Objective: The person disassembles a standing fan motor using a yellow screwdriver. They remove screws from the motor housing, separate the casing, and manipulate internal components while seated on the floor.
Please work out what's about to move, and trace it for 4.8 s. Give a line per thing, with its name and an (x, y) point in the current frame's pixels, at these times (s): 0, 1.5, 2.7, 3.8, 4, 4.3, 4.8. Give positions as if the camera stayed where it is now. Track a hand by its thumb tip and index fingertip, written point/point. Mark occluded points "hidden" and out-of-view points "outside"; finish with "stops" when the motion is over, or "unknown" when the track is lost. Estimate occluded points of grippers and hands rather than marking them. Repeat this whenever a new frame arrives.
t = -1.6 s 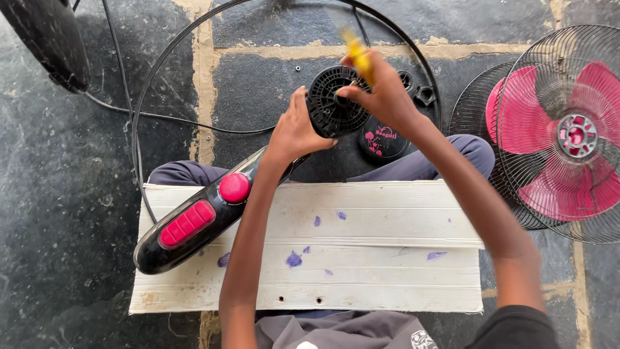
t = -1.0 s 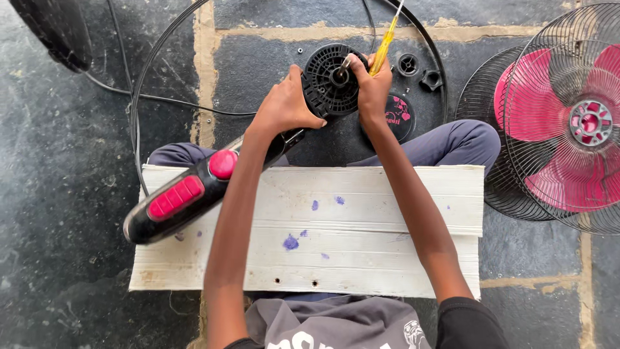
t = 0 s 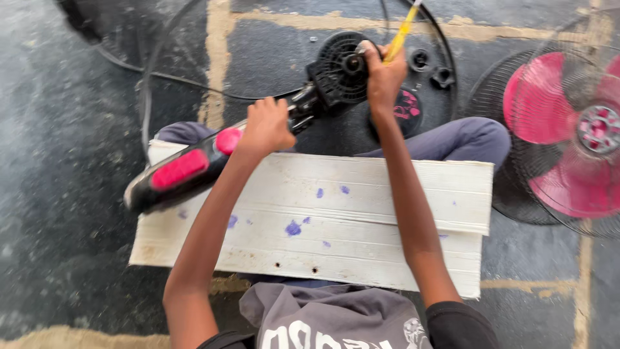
black fan column with motor housing and pink buttons: (254, 131) (235, 107) (259, 111) (273, 105) stops
yellow screwdriver: (402, 34) hidden (414, 23) (329, 86) (290, 129) (265, 131) (251, 130)
left hand: (287, 132)/(280, 110) (134, 167)/(123, 138) (118, 141)/(108, 139) (175, 152)/(155, 138) stops

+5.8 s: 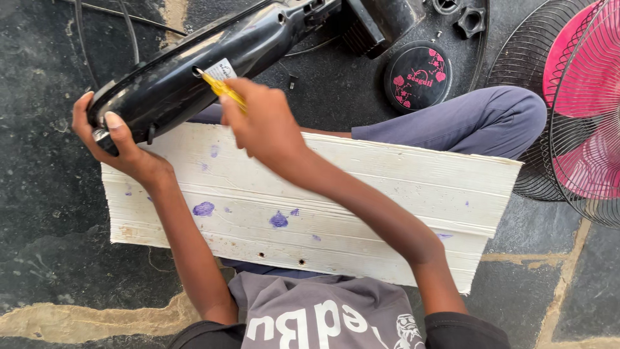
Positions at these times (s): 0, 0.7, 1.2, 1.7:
yellow screwdriver: (221, 88) (208, 87) (210, 89) (210, 77)
left hand: (113, 120)/(87, 96) (112, 124)/(83, 95) (99, 114)/(89, 99) (173, 34)/(169, 52)
right hand: (221, 94)/(223, 82) (215, 109)/(219, 88) (218, 99)/(211, 84) (213, 87)/(205, 78)

